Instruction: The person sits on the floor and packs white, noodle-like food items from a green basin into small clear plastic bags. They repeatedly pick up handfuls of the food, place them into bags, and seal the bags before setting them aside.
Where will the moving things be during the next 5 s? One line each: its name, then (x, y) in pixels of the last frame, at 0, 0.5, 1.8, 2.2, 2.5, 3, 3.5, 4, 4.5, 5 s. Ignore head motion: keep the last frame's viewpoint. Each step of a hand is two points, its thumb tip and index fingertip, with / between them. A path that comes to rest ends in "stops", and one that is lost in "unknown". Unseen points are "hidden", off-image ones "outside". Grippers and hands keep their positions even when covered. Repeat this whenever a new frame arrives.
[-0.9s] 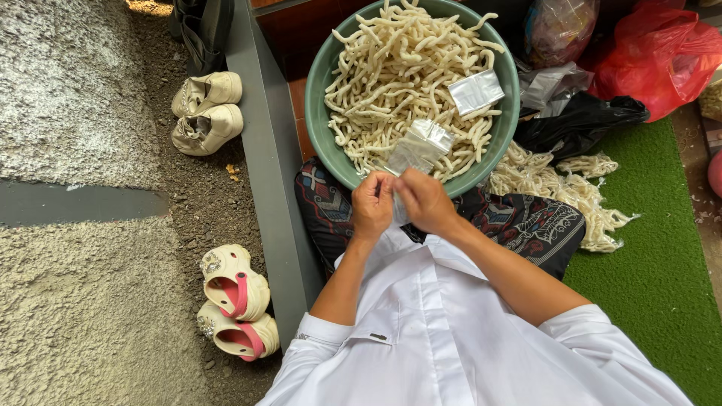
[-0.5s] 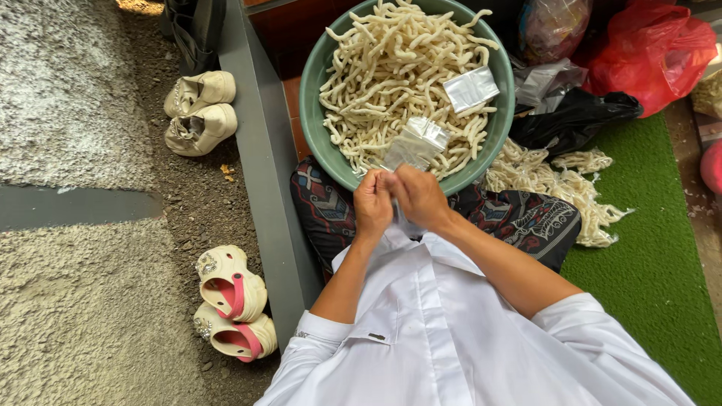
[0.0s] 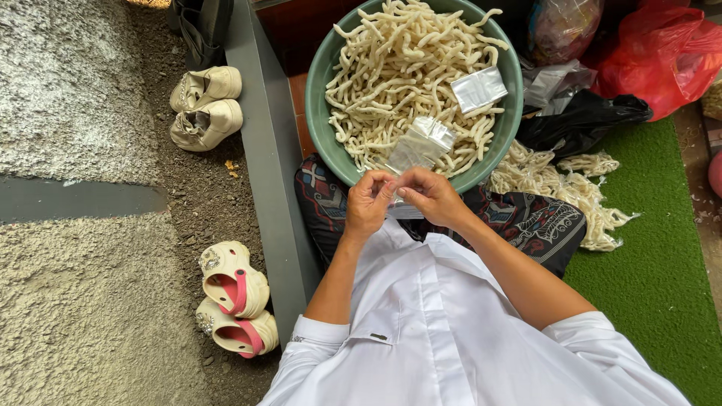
small clear plastic bag: (402, 204) (397, 210) (385, 207) (368, 207) (371, 209) (366, 210) (366, 209) (383, 185) (392, 187) (398, 186)
stack of clear plastic bags: (422, 145) (408, 160) (487, 117) stops
handful of white noodle-like sticks: hidden hidden hidden hidden hidden hidden (394, 114) (408, 114) (409, 165) (402, 157)
left hand: (394, 183)/(394, 183) (382, 203)/(375, 213) (369, 199)/(360, 202) (350, 214)/(350, 212) (351, 205)/(358, 200) (355, 206)/(355, 198) (354, 205)/(359, 196) (377, 166)/(378, 153) (397, 168)/(396, 147) (401, 171)/(398, 144)
right hand: (400, 191)/(398, 189) (398, 149)/(397, 120) (425, 61)/(439, 21) (393, 53)/(408, 9) (393, 86)/(391, 41) (388, 128)/(368, 106) (376, 133)/(378, 104) (406, 132)/(397, 118) (416, 159)/(412, 141) (416, 168)/(396, 145)

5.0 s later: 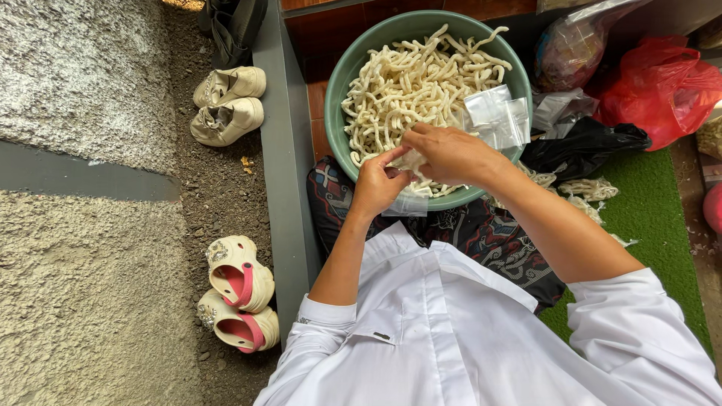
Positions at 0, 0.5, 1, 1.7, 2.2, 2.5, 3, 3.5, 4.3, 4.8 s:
small clear plastic bag: (407, 189) (406, 187) (402, 174) (365, 166) (364, 165) (361, 164) (376, 157) (399, 162) (409, 154) (419, 155)
handful of white noodle-like sticks: (413, 161) (404, 158) (402, 170) (365, 167) (364, 166) (361, 165) (376, 158) (399, 163) (407, 157) (420, 158)
handful of white noodle-like sticks: hidden hidden hidden hidden hidden hidden (446, 113) (440, 118) (427, 121) (435, 117)
left hand: (411, 175)/(409, 149) (407, 168)/(403, 140) (407, 167)/(402, 136) (367, 177)/(359, 146) (362, 177)/(356, 148) (359, 176)/(352, 148) (377, 167)/(371, 138) (400, 175)/(398, 143) (414, 159)/(406, 126) (417, 161)/(409, 131)
right hand: (426, 172)/(408, 149) (419, 167)/(405, 150) (405, 164)/(404, 159) (387, 131)/(393, 77) (387, 144)/(372, 111) (399, 142)/(373, 117) (423, 110)/(416, 106) (420, 121)/(410, 123) (398, 130)/(407, 128) (411, 122)/(417, 125)

